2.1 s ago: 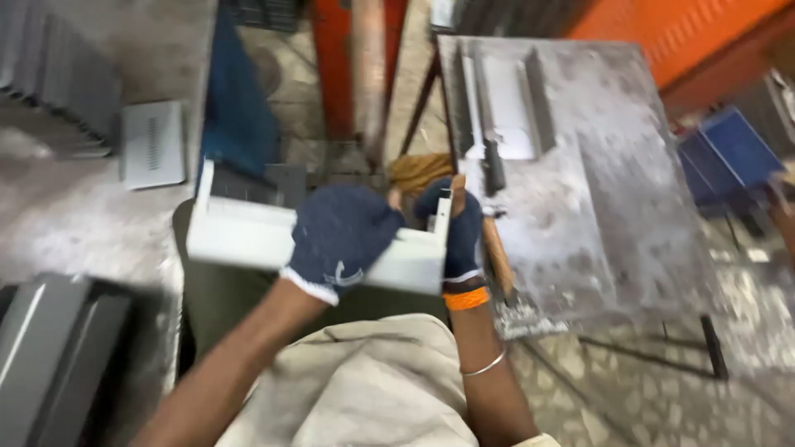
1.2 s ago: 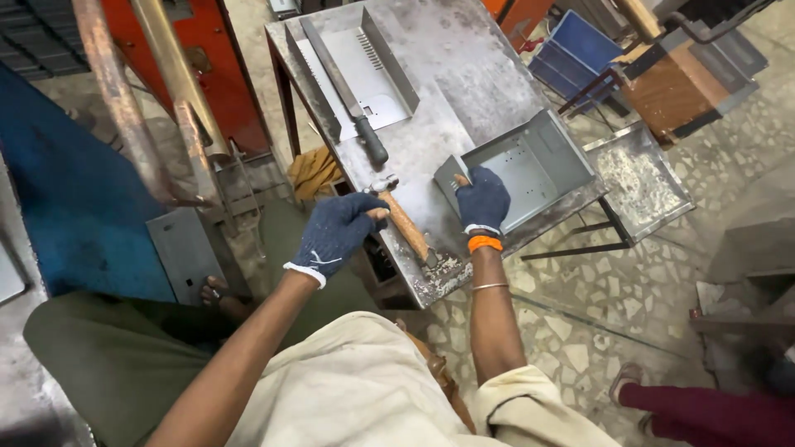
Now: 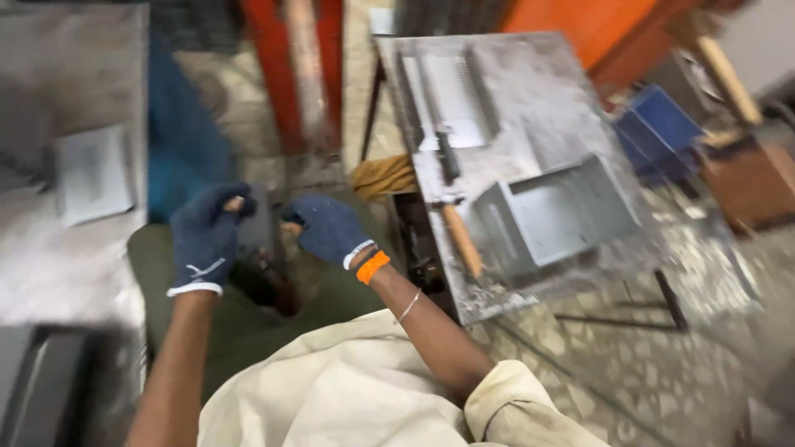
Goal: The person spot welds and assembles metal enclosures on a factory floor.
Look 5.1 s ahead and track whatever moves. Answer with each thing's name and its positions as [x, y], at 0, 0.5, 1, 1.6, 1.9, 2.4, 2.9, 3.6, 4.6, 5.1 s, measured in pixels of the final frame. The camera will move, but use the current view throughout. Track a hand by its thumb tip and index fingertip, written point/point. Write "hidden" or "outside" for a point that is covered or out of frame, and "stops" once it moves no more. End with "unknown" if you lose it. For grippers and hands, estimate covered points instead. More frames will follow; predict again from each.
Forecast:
grey metal enclosure: [31, 385] outside outside [121, 228] [77, 145] [153, 130] [159, 137] [100, 140] [365, 123] [364, 140]
small vented metal panel: [94, 174] [94, 174] [94, 174] [94, 174] [94, 174] [87, 173] [96, 165] [18, 223] [252, 191] [298, 203]
left hand: [237, 203]/[243, 195] [68, 363]/outside [133, 240]/[122, 233] [187, 222]/[190, 208] [134, 193]/[115, 152] [154, 189]/[77, 185] [131, 186]/[105, 185] outside/[11, 213] [258, 197]/[286, 191] [268, 188]/[316, 197]
right hand: [288, 226]/[289, 213] [138, 277]/[134, 263] [114, 244]/[45, 214] [220, 245]/[209, 204] [194, 199]/[225, 162] [214, 186]/[248, 154] [217, 191]/[252, 157] [189, 187]/[234, 154] [412, 166]/[394, 139] [386, 198]/[385, 185]

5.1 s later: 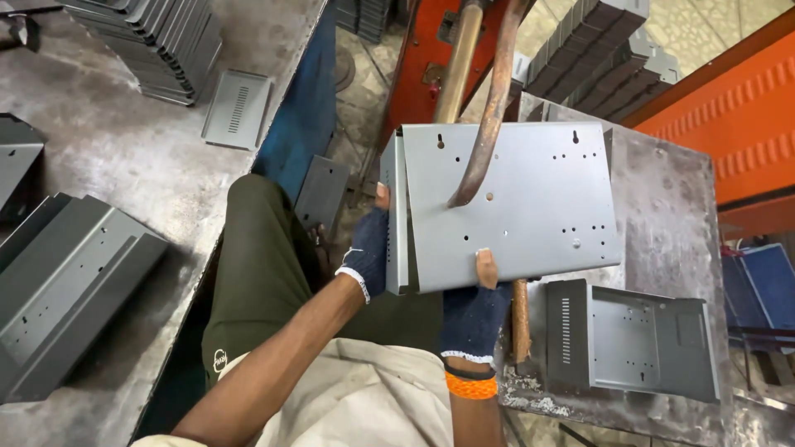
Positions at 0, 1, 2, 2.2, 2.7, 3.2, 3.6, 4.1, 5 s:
grey metal enclosure: [509, 205] [545, 148] [539, 143] [545, 143] [540, 168] [532, 162] [534, 156] [536, 166] [550, 148]
small vented metal panel: [396, 214] [436, 157] [433, 149] [427, 176] [487, 248] [477, 247] [474, 244] [473, 247] [510, 243]
left hand: [379, 188]/[412, 214] [455, 246]/[417, 128] [441, 229]/[420, 124] [422, 173]/[423, 127] [434, 179]/[457, 156] [425, 179]/[453, 160] [421, 174]/[450, 158] [426, 180]/[452, 168] [452, 222]/[445, 158]
right hand: [486, 257]/[485, 240] [524, 199]/[524, 181] [517, 186]/[517, 169] [525, 194]/[531, 173] [584, 207]/[561, 196] [577, 215]/[564, 204] [574, 218]/[561, 202] [570, 224]/[560, 216] [591, 194]/[572, 178]

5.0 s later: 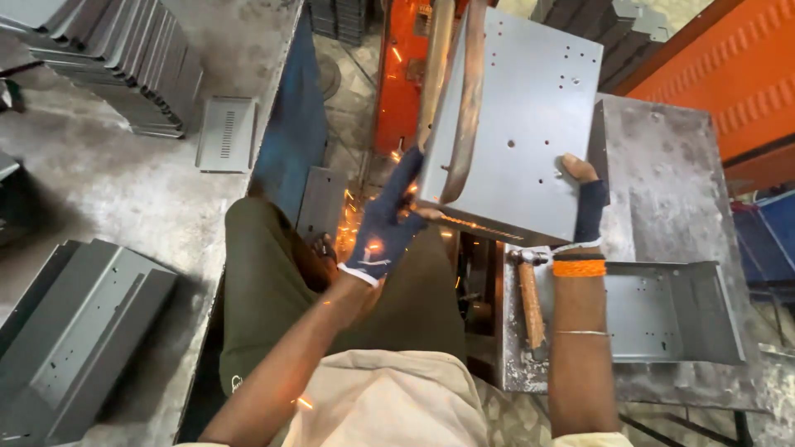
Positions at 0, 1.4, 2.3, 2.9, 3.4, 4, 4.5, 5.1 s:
grey metal enclosure: [515, 128] [476, 140] [434, 221] [436, 221] [482, 170] [489, 206] [527, 203] [519, 204]
small vented metal panel: [491, 228] [432, 216] [398, 256] [401, 257] [397, 201] [407, 194] [425, 194] [419, 204]
wooden-handled ball-peen hammer: [530, 300] [530, 300] [511, 287] [499, 286] [546, 276] [526, 301] stops
left hand: [431, 218]/[413, 156] [398, 183]/[375, 145] [424, 203]/[395, 199] [417, 203]/[393, 201] [422, 212]/[383, 142] [425, 213]/[413, 156] [433, 215]/[432, 136] [429, 223]/[428, 146]
right hand: [566, 165]/[546, 153] [522, 174]/[494, 161] [503, 262]/[512, 248] [475, 264]/[493, 246] [542, 233]/[559, 221] [495, 162]/[506, 196] [506, 156]/[524, 190] [503, 159]/[521, 192]

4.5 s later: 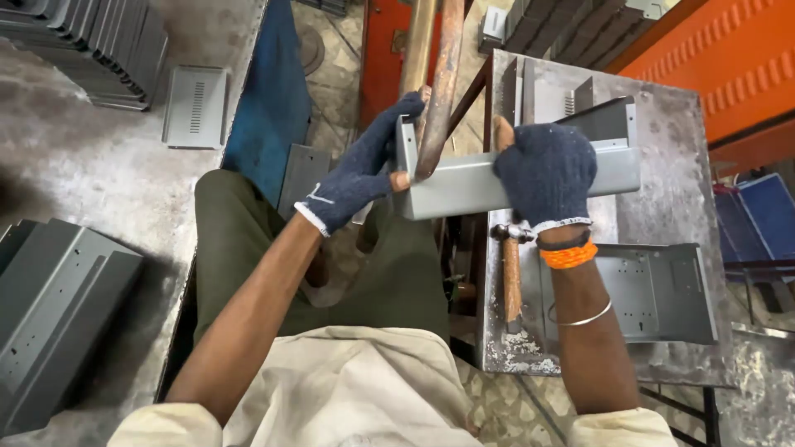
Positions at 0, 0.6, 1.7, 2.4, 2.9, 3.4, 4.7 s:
grey metal enclosure: [509, 174] [503, 175] [497, 157] [501, 174] [383, 226] [374, 214] [322, 111]
small vented metal panel: [405, 161] [399, 172] [397, 147] [400, 180] hidden hidden hidden
left hand: [410, 181]/[415, 99] [406, 190]/[410, 110] [405, 157]/[412, 95] [374, 133]/[417, 121] [321, 204]/[343, 195] [370, 167]/[353, 196] [404, 116]/[389, 109]
right hand: [491, 124]/[508, 162] [488, 127]/[505, 164] [483, 106]/[504, 130] [482, 143]/[500, 165] [476, 200]/[470, 233] [546, 216]/[515, 187] [418, 184]/[443, 134]

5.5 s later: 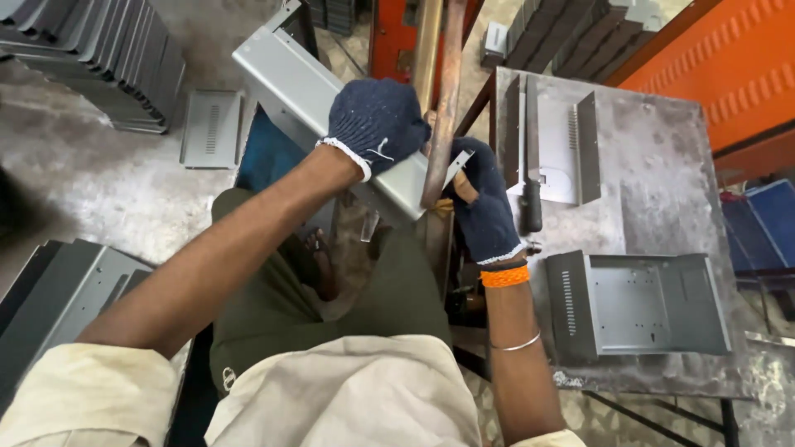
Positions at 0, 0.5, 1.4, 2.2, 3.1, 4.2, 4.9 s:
grey metal enclosure: [342, 124] [333, 125] [348, 235] [556, 325] [671, 300] stops
grey metal enclosure: [62, 304] [62, 304] [62, 304] [62, 304] [62, 304] [163, 199] [301, 143]
wooden-handled ball-peen hammer: [530, 267] [530, 267] [510, 355] [528, 275] stops
left hand: [423, 123]/[406, 116] [421, 134]/[398, 140] [419, 203]/[400, 217] [643, 368]/[599, 363] [475, 239]/[471, 227] [277, 205]/[273, 201] [257, 135]/[238, 106]
right hand: [453, 167]/[456, 139] [453, 176]/[456, 144] [501, 318]/[493, 303] [762, 324]/[700, 339] [513, 254]/[526, 270] [274, 229]/[237, 158] [323, 193]/[353, 168]

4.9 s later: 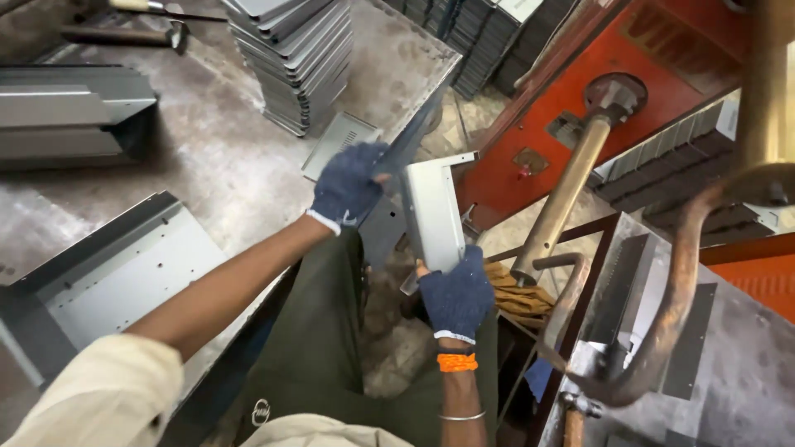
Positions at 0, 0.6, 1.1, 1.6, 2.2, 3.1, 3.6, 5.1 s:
grey metal enclosure: [432, 217] [457, 221] [746, 381] [728, 439] [633, 391] [739, 415] [727, 373] [715, 378]
small vented metal panel: [338, 143] [360, 171] [359, 266] [412, 279] [483, 331] [552, 311] [548, 292] [590, 423]
left hand: [387, 179]/[384, 149] [346, 187]/[356, 182] [364, 265]/[391, 274] [415, 296]/[438, 301] [475, 307]/[479, 338] [539, 409]/[534, 261] [538, 377]/[536, 241] [559, 343]/[575, 327]
right hand: [420, 263]/[460, 255] [426, 265]/[475, 262] [628, 433]/outside outside/[709, 431] [571, 420]/[557, 393] [635, 390]/[627, 352] [630, 363]/[614, 328] [697, 399]/[668, 365]

